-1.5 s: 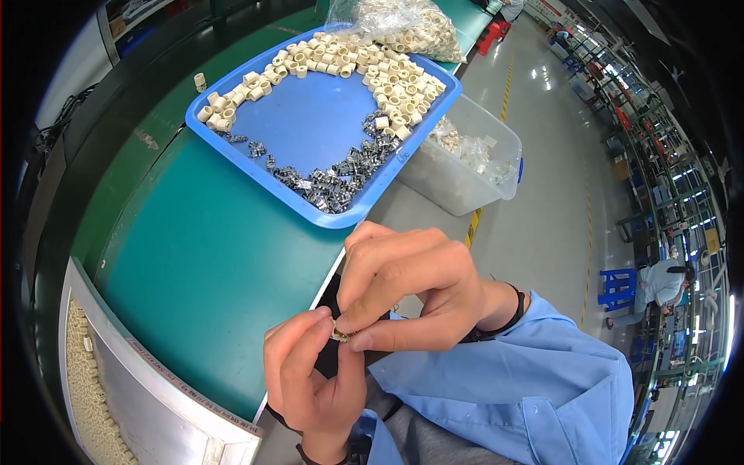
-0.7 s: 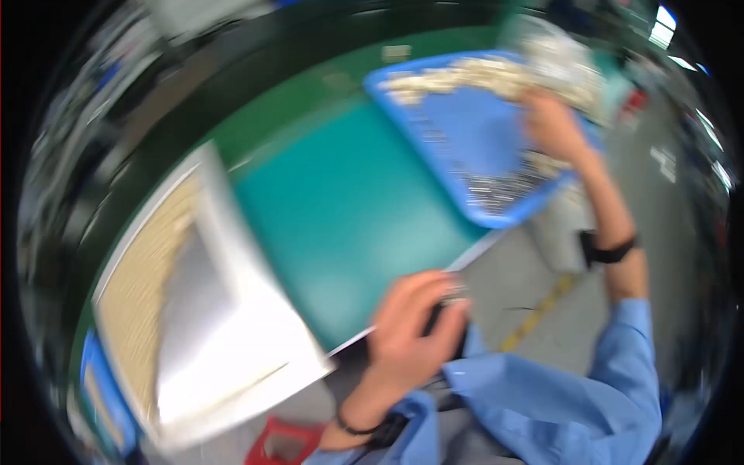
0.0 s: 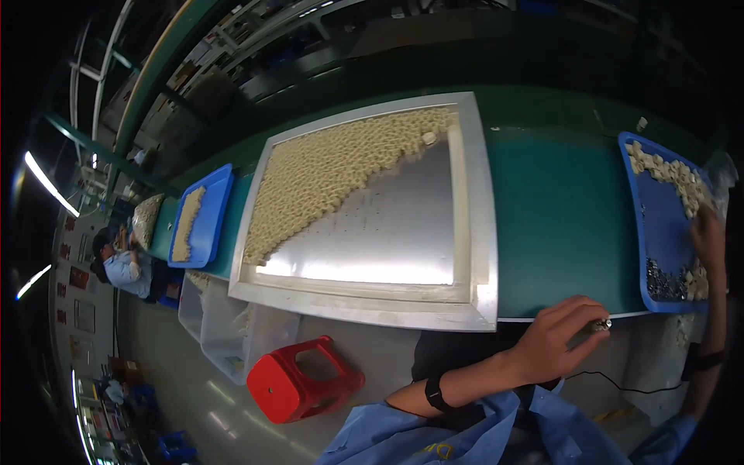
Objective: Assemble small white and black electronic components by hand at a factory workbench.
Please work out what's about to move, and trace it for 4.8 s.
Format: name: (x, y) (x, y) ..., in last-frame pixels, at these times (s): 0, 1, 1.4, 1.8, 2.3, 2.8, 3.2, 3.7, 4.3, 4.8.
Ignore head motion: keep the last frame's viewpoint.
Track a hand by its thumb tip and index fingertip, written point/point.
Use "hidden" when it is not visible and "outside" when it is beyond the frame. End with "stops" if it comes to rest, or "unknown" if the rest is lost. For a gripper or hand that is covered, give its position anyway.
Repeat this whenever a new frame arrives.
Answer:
cream plastic socket base with metal insert: (602, 324) (587, 321) (597, 351) (595, 325) (615, 203) (580, 93) (585, 109) (639, 127) stops
cream plastic sleeve: hidden (605, 330) (608, 351) (604, 329) (629, 209) (584, 90) (589, 106) (642, 122) stops
left hand: (603, 335)/(606, 315) (609, 324)/(623, 308) (610, 343)/(622, 327) (604, 335)/(614, 313) (522, 187)/(521, 171) (553, 90)/(551, 88) (562, 106)/(559, 105) (568, 70)/(562, 61) (430, 165)/(443, 146) (357, 224)/(356, 213)
right hand: (700, 223)/(702, 216) (638, 337)/(645, 316) (630, 353)/(639, 335) (625, 335)/(638, 309) (651, 280)/(656, 266) (645, 268)/(646, 267) (648, 267)/(647, 266) (645, 264)/(640, 257) (658, 250)/(654, 236) (660, 256)/(663, 245)

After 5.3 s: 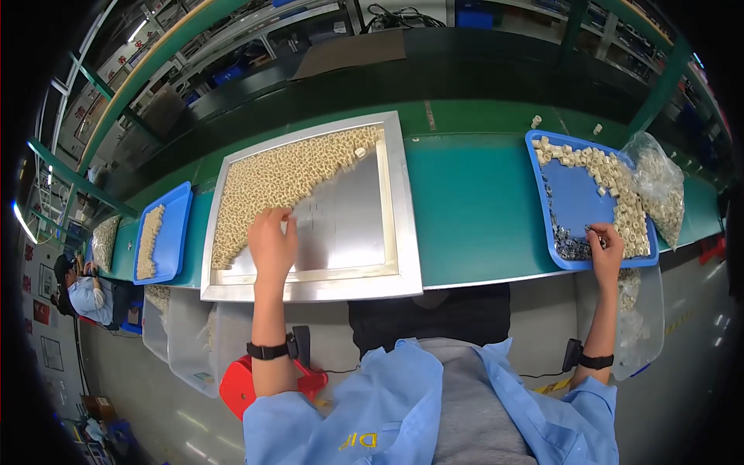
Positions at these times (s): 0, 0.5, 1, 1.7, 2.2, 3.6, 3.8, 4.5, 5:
cream plastic socket base: hidden hidden (304, 193) (478, 227) (467, 226) (456, 234) (465, 237) (472, 234) (497, 227)
black and metal contact insert: (591, 231) (595, 233) (594, 233) (516, 237) (471, 223) (431, 244) (442, 248) (450, 246) (490, 239)
cream plastic sleeve: hidden hidden hidden hidden hidden hidden hidden (596, 202) (531, 213)
left hand: (291, 220)/(288, 214) (303, 195)/(301, 194) (307, 199)/(307, 196) (454, 247)/(455, 221) (457, 248)/(453, 225) (428, 252)/(432, 233) (439, 255)/(443, 237) (452, 253)/(451, 235) (481, 244)/(486, 228)
right hand: (593, 233)/(592, 228) (597, 236)/(598, 231) (596, 239)/(598, 232) (524, 247)/(527, 233) (480, 242)/(480, 226) (597, 201)/(596, 194) (604, 210)/(602, 199) (594, 213)/(591, 204) (522, 232)/(523, 218)

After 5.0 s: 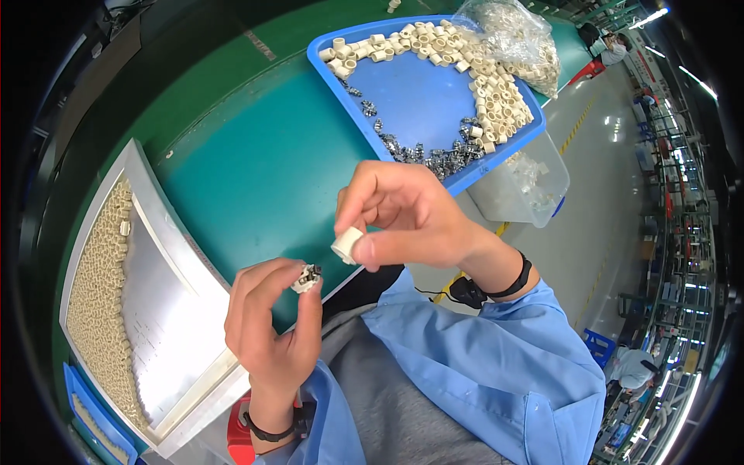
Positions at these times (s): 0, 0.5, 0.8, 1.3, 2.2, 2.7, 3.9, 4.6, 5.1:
cream plastic socket base: (306, 280) (314, 300) (312, 300) (335, 310) (284, 216) (265, 36) (315, 18) stops
black and metal contact insert: (312, 273) (319, 296) (317, 292) (336, 306) hidden hidden hidden hidden hidden
cream plastic sleeve: (348, 244) (337, 284) (345, 269) (355, 302) (293, 211) (269, 31) (315, 11) stops
cream plastic socket base: hidden hidden hidden hidden hidden hidden hidden (141, 261) (158, 290)
left hand: (304, 283)/(295, 269) (308, 299)/(302, 288) (314, 301)/(303, 288) (333, 310)/(320, 298) (277, 233)/(264, 214) (268, 54)/(261, 51) (126, 241)/(119, 236) (143, 269)/(137, 256) (161, 298)/(153, 281)
right hand: (350, 255)/(340, 228) (349, 299)/(330, 270) (354, 277)/(331, 254) (369, 306)/(357, 311) (349, 237)/(320, 197) (430, 179)/(429, 154) (432, 169)/(429, 153) (423, 153)/(424, 148) (427, 146)/(422, 137)

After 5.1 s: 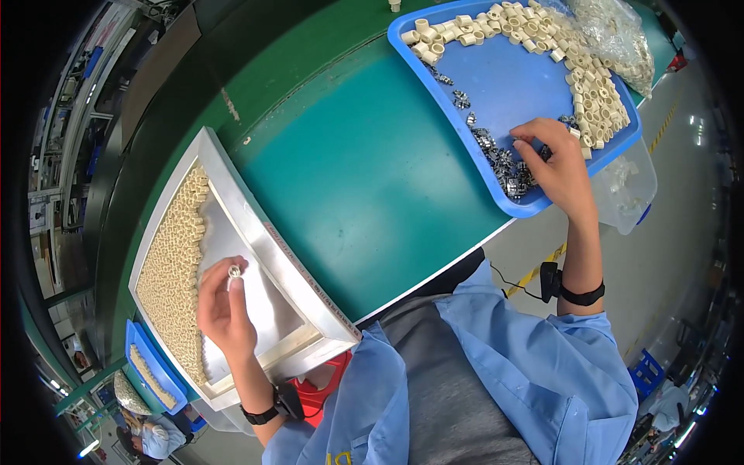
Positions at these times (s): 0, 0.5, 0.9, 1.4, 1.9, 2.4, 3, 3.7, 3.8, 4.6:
cream plastic socket base: (235, 272) (321, 315) (341, 326) (349, 323) (374, 306) (356, 291) (296, 345) (313, 367) (317, 372) (315, 367)
black and metal contact insert: hidden (388, 286) (360, 334) (375, 287) (379, 278) (393, 265) (314, 384) (311, 387) (316, 391) hidden
left hand: (237, 280)/(230, 264) (322, 324)/(320, 298) (339, 337)/(338, 308) (345, 329)/(350, 309) (368, 317)/(372, 298) (353, 299)/(355, 278) (288, 353)/(290, 326) (302, 373)/(309, 347) (304, 378)/(314, 353) (305, 376)/(315, 344)
right hand: (522, 146)/(517, 135) (416, 270)/(402, 263) (383, 325)/(367, 325) (394, 284)/(382, 280) (392, 285)/(371, 269) (401, 265)/(398, 257) (326, 384)/(328, 365) (345, 380)/(336, 387) (352, 378)/(340, 387) (364, 387)/(382, 390)

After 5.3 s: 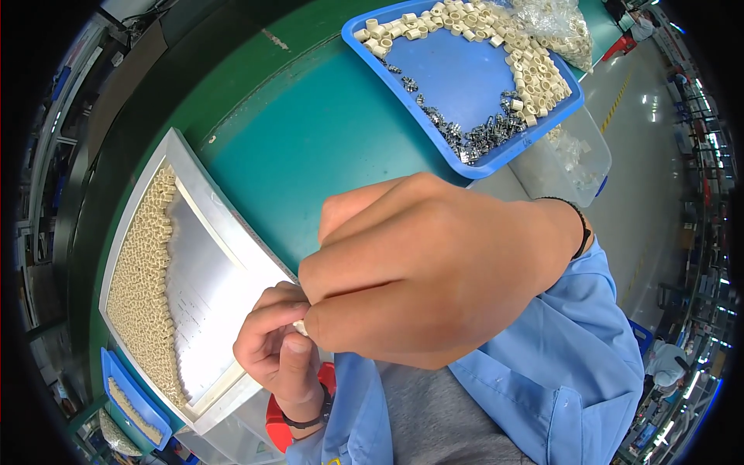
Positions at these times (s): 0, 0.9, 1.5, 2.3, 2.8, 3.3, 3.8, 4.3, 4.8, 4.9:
cream plastic socket base: (301, 327) (305, 301) (308, 294) (323, 242) (317, 245) (323, 254) (327, 256) (310, 233) (308, 200) (302, 178)
black and metal contact insert: hidden (296, 299) (301, 291) (327, 239) (328, 245) (328, 251) (334, 261) hidden hidden hidden
cream plastic sleeve: hidden hidden (423, 23) (378, 113) (335, 241) (352, 231) (351, 235) (318, 228) (311, 197) (304, 173)
left hand: (297, 341)/(298, 307) (296, 311)/(290, 275) (301, 302)/(296, 275) (326, 254)/(324, 222) (319, 254)/(318, 226) (319, 263)/(324, 233) (322, 268)/(322, 237) (308, 246)/(304, 214) (324, 219)/(312, 190) (314, 197)/(304, 169)
right hand: (348, 333)/(379, 320) (428, 37)/(431, 36) (424, 38)/(419, 30) (379, 91)/(363, 108) (331, 240)/(314, 233) (351, 253)/(322, 230) (346, 258)/(343, 235) (312, 247)/(330, 233) (312, 217)/(325, 190) (322, 200)/(332, 171)

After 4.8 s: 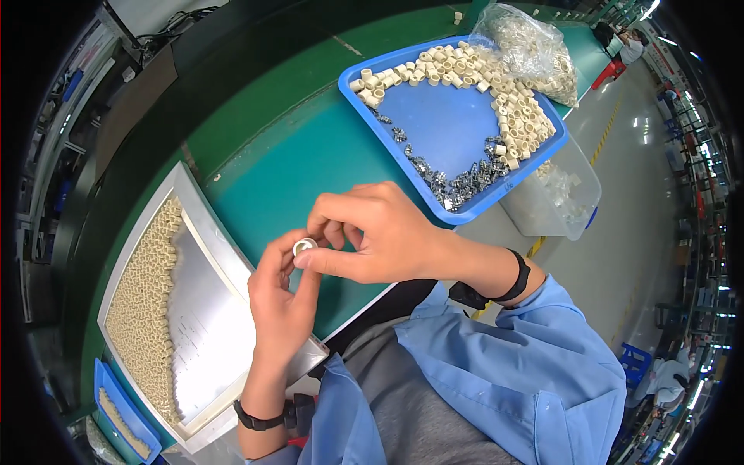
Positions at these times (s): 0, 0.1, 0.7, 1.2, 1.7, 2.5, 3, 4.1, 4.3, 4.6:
cream plastic socket base: (302, 250) (297, 233) (279, 86) (279, 84) (279, 84) (279, 84) (279, 84) hidden hidden hidden
cream plastic sleeve: (305, 248) (299, 230) (282, 82) (275, 77) (275, 77) (275, 77) (275, 77) hidden hidden hidden
cream plastic socket base: hidden hidden hidden hidden hidden (167, 269) (244, 280) (299, 317) (306, 325) (311, 330)
black and metal contact insert: hidden hidden hidden hidden hidden (443, 162) (415, 191) (331, 284) (320, 317) (312, 324)
left hand: (317, 261)/(308, 235) (309, 241)/(300, 215) (262, 113)/(257, 110) (254, 114)/(239, 103) (186, 189)/(181, 175) (170, 267)/(163, 260) (242, 290)/(232, 278) (313, 311)/(289, 294) (321, 317)/(294, 299) (325, 319)/(298, 302)
right hand: (306, 260)/(318, 237) (315, 246)/(324, 220) (433, 180)/(436, 167) (435, 182)/(439, 177) (444, 166)/(444, 161) (447, 164)/(447, 159) (423, 192)/(417, 181) (344, 289)/(332, 277) (331, 314)/(317, 301) (327, 332)/(312, 317)

